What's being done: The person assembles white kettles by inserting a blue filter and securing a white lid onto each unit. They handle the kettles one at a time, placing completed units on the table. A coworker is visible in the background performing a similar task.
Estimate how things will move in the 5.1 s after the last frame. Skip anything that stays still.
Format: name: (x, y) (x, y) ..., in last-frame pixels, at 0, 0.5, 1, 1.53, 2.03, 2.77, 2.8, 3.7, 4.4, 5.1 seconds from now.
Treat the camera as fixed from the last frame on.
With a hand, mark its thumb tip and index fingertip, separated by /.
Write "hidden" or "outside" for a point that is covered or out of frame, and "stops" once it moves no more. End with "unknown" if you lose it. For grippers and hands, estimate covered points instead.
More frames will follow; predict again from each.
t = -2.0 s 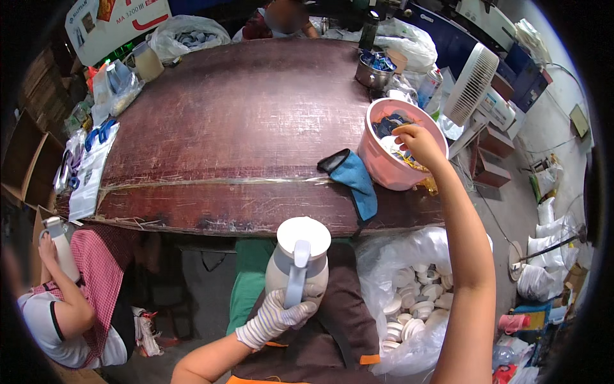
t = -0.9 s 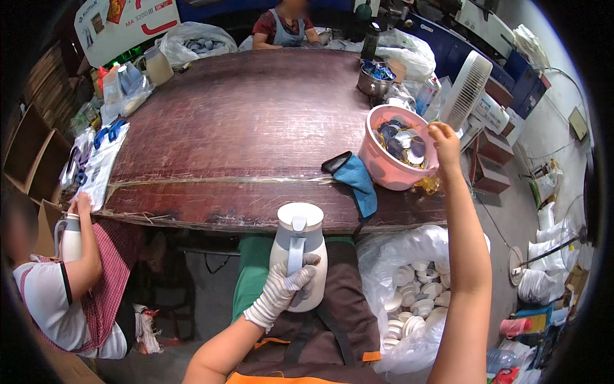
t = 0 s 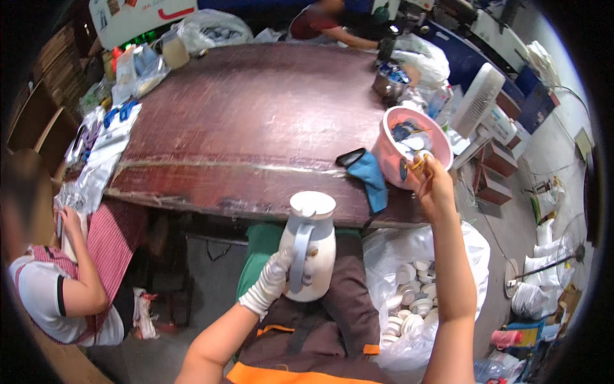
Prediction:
white kettle with grey handle: (308, 250) (306, 250) (306, 249) (305, 250) (309, 255) (294, 267) (293, 268) (290, 267) (280, 267) (180, 182)
round blue tag with gold string: (404, 170) (323, 252) (313, 250) (288, 239) (309, 241) (310, 268) (309, 268) (298, 261) (319, 263) (172, 169)
left hand: (293, 252)/(312, 252) (296, 251)/(300, 243) (297, 240)/(302, 237) (277, 236)/(274, 228) (303, 251)/(298, 229) (287, 252)/(280, 232) (288, 253)/(282, 232) (279, 254)/(280, 249) (258, 247)/(248, 234) (147, 180)/(136, 174)
right hand: (428, 156)/(422, 154) (354, 230)/(350, 226) (341, 234)/(337, 229) (338, 261)/(327, 253) (313, 247)/(316, 220) (322, 268)/(322, 267) (321, 270)/(321, 270) (311, 257)/(309, 261) (332, 256)/(329, 260) (320, 274)/(314, 278)

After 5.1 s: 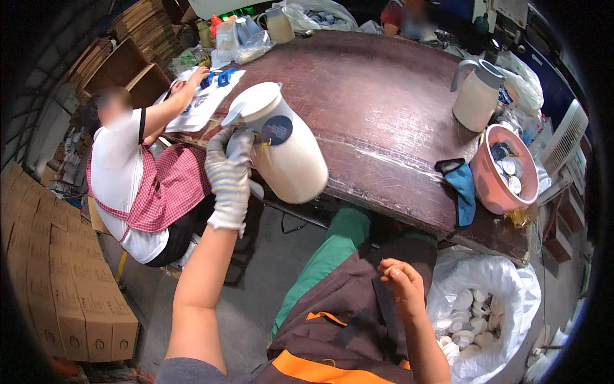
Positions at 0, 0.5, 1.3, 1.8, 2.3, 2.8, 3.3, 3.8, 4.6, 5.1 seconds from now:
white kettle with grey handle: (281, 146) (251, 87) stops
white kettle with grey handle: (477, 97) (477, 97) (465, 94) (396, 267) (396, 282) (391, 281) (390, 288) (380, 288) (385, 279) (389, 283)
white kettle lid: hidden hidden hidden hidden hidden hidden (469, 311) (427, 291) (434, 269) (437, 267)
left hand: (248, 134)/(236, 127) (274, 135)/(266, 130) (343, 151)/(344, 150) (398, 205)/(400, 214) (397, 272)/(396, 265) (393, 275)/(393, 266) (380, 296)/(383, 287) (380, 314)/(387, 302) (401, 300)/(404, 279) (393, 287)/(397, 264)
right hand: (393, 271)/(386, 273) (437, 231)/(432, 231) (465, 89)/(468, 82) (442, 246)/(442, 241) (465, 324)/(484, 312) (466, 340)/(481, 324) (473, 314)/(475, 304) (410, 302)/(436, 261) (421, 274)/(437, 241) (428, 266)/(444, 253)

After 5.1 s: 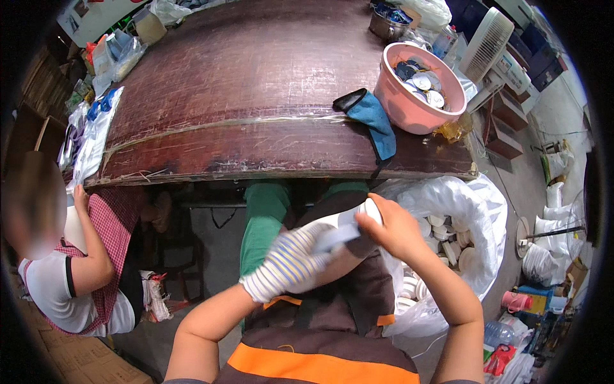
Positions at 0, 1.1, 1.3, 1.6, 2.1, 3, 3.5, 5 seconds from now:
white kettle with grey handle: (324, 250) (327, 220) (320, 216) (314, 206) (305, 219) stops
white kettle lid: (371, 214) (340, 183) (326, 167) (314, 152) (307, 162) stops
round white tag with gold string: hidden hidden (422, 82) (432, 68) (382, 192) (322, 215) hidden (284, 192)
left hand: (330, 253)/(324, 227) (339, 266)/(347, 264) (327, 247)/(335, 244) (318, 214)/(327, 214) (271, 209)/(290, 213) (302, 220)/(306, 211) (295, 220)/(296, 216) (270, 198)/(272, 192)
right hand: (359, 218)/(374, 196) (390, 123)/(388, 121) (419, 97)/(419, 91) (441, 67)/(439, 68) (383, 189)/(375, 183) (320, 226)/(319, 216) (335, 220)/(331, 223) (359, 209)/(341, 192)

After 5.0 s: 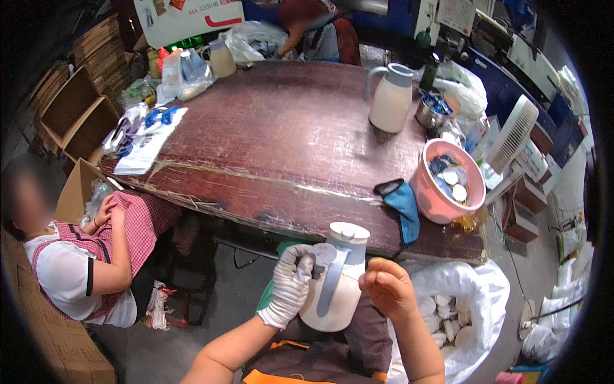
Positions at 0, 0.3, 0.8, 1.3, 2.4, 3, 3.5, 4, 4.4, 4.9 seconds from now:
white kettle with grey handle: (335, 280) (334, 284) (332, 287) (320, 295) (316, 307) (201, 170) (193, 121) stops
white kettle lid: (349, 232) (349, 234) (346, 240) (332, 251) (330, 268) (181, 131) (178, 91) stops
round white tag with gold string: (323, 254) (339, 268) (381, 247) (339, 294) (335, 320) hidden hidden hidden hidden hidden
white kettle with grey handle: (391, 100) (391, 100) (391, 100) (391, 100) (391, 100) (391, 100) (391, 100) (384, 101) (389, 105) (353, 265)
left hand: (311, 256)/(313, 252) (321, 273)/(326, 263) (334, 275)/(321, 247) (321, 277)/(314, 258) (311, 289)/(302, 272) (180, 167)/(165, 157) (261, 192)/(250, 181) (271, 198)/(266, 188) (269, 200)/(266, 191) (275, 192)/(281, 194)
right hand: (380, 278)/(369, 263) (348, 276)/(357, 243) (382, 241)/(385, 241) (349, 293)/(347, 294) (348, 324)/(346, 323) (327, 333)/(324, 330) (353, 262)/(353, 254) (389, 99)/(389, 73) (386, 93)/(397, 88) (396, 219)/(405, 225)

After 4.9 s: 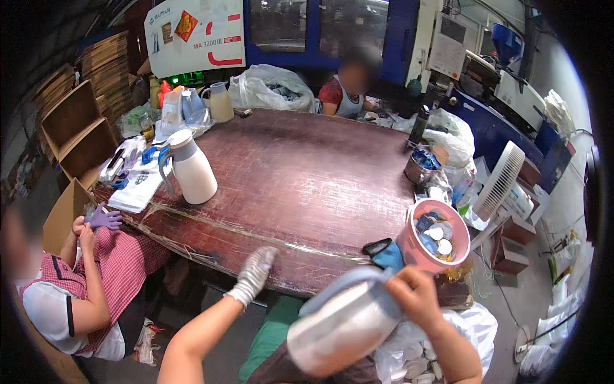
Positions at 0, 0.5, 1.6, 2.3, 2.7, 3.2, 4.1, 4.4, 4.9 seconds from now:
white kettle with grey handle: (345, 322) (321, 346) (332, 356) (333, 366) (330, 364) (311, 372) (312, 368) (327, 360) (328, 332)
white kettle lid: hidden hidden hidden (376, 354) (367, 358) outside (364, 365) (360, 338) (343, 296)
left hand: (274, 251)/(279, 253) (323, 328)/(325, 317) (342, 350)/(345, 338) (342, 367)/(344, 351) (333, 368)/(341, 352) (353, 340)/(355, 335) (327, 354)/(329, 349) (340, 382)/(347, 379) (328, 337)/(336, 340)
right hand: (387, 284)/(395, 287) (427, 357)/(433, 353) (402, 370)/(422, 362) (362, 367)/(381, 347) (351, 367)/(364, 338) outside/(310, 378) (346, 381)/(347, 354) (349, 348)/(351, 326) (418, 233)/(420, 230)

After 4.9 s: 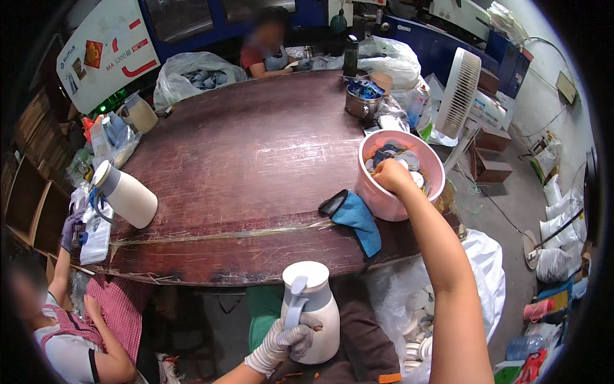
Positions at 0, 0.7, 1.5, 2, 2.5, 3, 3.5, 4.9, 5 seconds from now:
white kettle with grey handle: (310, 315) (306, 316) (297, 327) (300, 328) (302, 336) (302, 336) (299, 337) (236, 324) (198, 300)
white kettle lid: (305, 276) (301, 271) (295, 278) (296, 279) (299, 291) (295, 291) (290, 289) (193, 283) (152, 266)
round white tag with gold string: hidden (319, 321) (292, 309) (341, 274) (328, 319) (321, 321) (297, 333) (225, 325) (177, 323)
left hand: (304, 327)/(318, 325) (289, 322)/(292, 310) (277, 315)/(278, 308) (293, 322)/(287, 303) (295, 322)/(291, 310) (292, 320)/(289, 312) (279, 310)/(276, 306) (188, 325)/(181, 307) (157, 307)/(148, 292)
right hand: (375, 172)/(376, 168) (340, 297)/(333, 307) (296, 320)/(287, 295) (340, 279)/(341, 278) (339, 318)/(333, 316) (332, 322)/(326, 321) (305, 342)/(309, 339) (323, 345)/(315, 341) (321, 346)/(314, 342)

